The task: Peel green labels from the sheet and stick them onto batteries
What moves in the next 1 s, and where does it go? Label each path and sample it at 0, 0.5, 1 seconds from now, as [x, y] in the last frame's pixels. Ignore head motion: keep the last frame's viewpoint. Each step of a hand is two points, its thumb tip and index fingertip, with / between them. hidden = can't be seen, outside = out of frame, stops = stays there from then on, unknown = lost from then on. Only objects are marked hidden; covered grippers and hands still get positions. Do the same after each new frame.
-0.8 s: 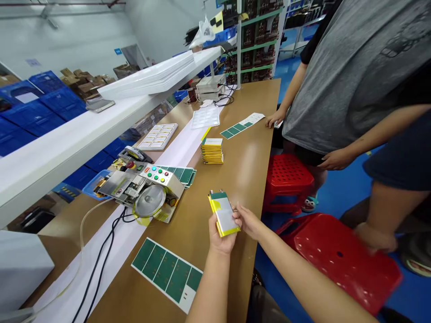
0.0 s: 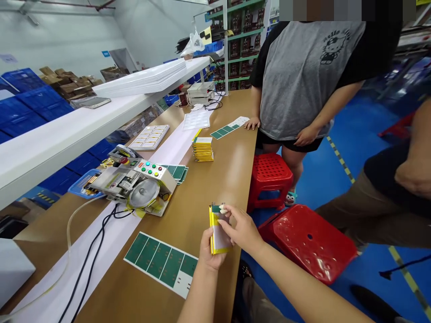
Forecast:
silver battery with yellow edges and green label: [220, 228] [218, 234] [217, 238]
left hand: [214, 226]/[222, 222] [220, 233]/[220, 225] [217, 235]/[218, 231]
right hand: [223, 219]/[223, 207] [226, 220]/[226, 206] [218, 215]/[226, 196]

